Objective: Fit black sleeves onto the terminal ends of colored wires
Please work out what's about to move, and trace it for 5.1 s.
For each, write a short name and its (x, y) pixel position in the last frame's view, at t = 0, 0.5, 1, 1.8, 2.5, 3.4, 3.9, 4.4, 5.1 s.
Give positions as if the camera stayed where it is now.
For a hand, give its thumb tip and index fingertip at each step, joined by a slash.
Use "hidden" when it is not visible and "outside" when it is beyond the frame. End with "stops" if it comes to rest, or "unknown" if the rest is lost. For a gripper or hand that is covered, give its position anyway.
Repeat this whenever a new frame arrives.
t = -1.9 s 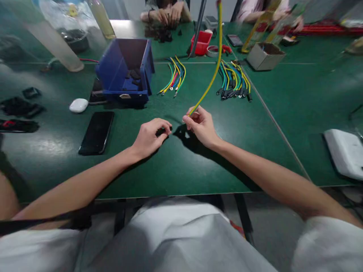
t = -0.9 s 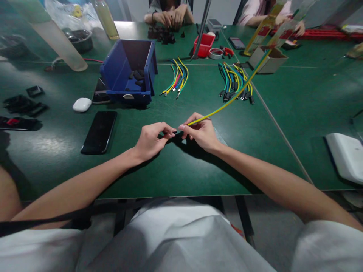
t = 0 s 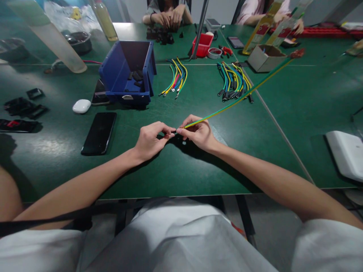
yellow-green wire with reddish tip: (242, 97) (239, 94) (233, 95) (232, 97) (229, 98) (229, 97) (232, 99) (231, 100) (227, 107)
left hand: (173, 135)/(170, 137) (173, 134)/(170, 137) (174, 134)/(170, 136) (175, 135)/(170, 135) (175, 134)/(170, 133) (174, 136)/(173, 136) (176, 136)/(179, 135) (176, 137)/(178, 136) (172, 132)/(174, 131)
right hand: (176, 133)/(182, 131) (177, 132)/(182, 130) (178, 128)/(181, 130) (179, 128)/(181, 130) (178, 129)/(181, 129) (177, 132)/(184, 129) (177, 133)/(183, 131) (177, 133)/(182, 131) (182, 122)/(189, 124)

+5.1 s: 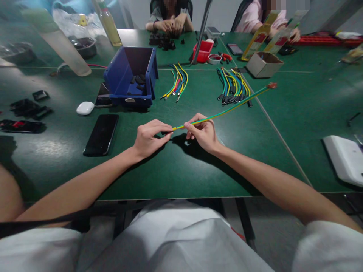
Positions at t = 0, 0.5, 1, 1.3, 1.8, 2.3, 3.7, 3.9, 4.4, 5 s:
yellow-green wire with reddish tip: (226, 111) (225, 111) (222, 111) (221, 110) (220, 111) (220, 112) (213, 112) (213, 109) (218, 111) (217, 109)

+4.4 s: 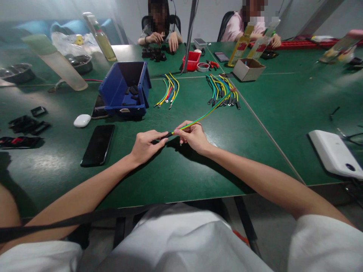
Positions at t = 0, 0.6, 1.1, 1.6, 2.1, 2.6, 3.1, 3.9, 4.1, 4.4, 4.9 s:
yellow-green wire with reddish tip: (205, 116) (205, 114) (205, 110) (204, 110) (209, 101) (226, 82) (231, 80) (229, 91) stops
black sleeve: (168, 134) (168, 133) (170, 131) (171, 134) (183, 123) (201, 116) (214, 111) (218, 112) stops
left hand: (167, 140)/(170, 135) (166, 138)/(169, 132) (166, 138)/(168, 131) (163, 133)/(166, 130) (147, 119)/(145, 110) (132, 89)/(133, 86) (137, 105)/(138, 99) (136, 104)/(136, 97) stops
right hand: (173, 132)/(177, 133) (173, 128)/(179, 127) (182, 118)/(188, 113) (182, 119)/(186, 114) (194, 108)/(202, 97) (213, 97)/(217, 88) (225, 95)/(225, 90) (226, 99)/(227, 100) (226, 99)/(227, 100) (224, 99)/(228, 97) (227, 97)/(228, 97)

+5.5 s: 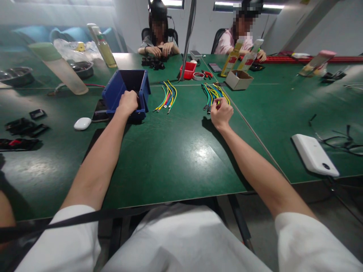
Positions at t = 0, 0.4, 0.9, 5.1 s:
right hand: (215, 103)/(215, 102) (191, 113)/(190, 111) (175, 105)/(181, 105) (169, 97)/(174, 98)

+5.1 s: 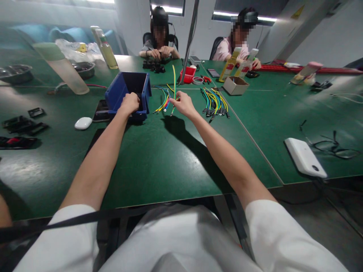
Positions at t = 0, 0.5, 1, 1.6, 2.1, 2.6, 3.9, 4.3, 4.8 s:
yellow-green wire with silver terminals: (175, 87) (185, 84) (188, 96) (190, 107) (188, 103) (191, 94) (194, 104) (195, 105) (194, 102)
black sleeve: hidden hidden hidden hidden hidden hidden (138, 95) (153, 107) (165, 134)
right hand: (170, 99)/(175, 101) (178, 103)/(183, 105) (180, 112)/(187, 116) (179, 125)/(183, 127) (180, 123)/(181, 127) (182, 122)/(183, 127) (186, 120)/(185, 125) stops

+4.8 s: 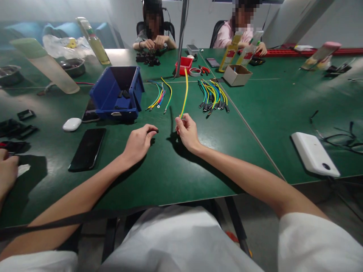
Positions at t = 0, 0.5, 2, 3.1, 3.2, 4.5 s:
yellow-green wire with silver terminals: (186, 97) (188, 100) (188, 99) (197, 99) stops
left hand: (155, 132)/(158, 131) (160, 138)/(163, 137) (160, 136)/(161, 135) stops
right hand: (176, 118)/(178, 122) (173, 121)/(178, 123) (169, 124)/(175, 124) (165, 130)/(172, 128) (165, 130)/(172, 129) (163, 133)/(170, 132)

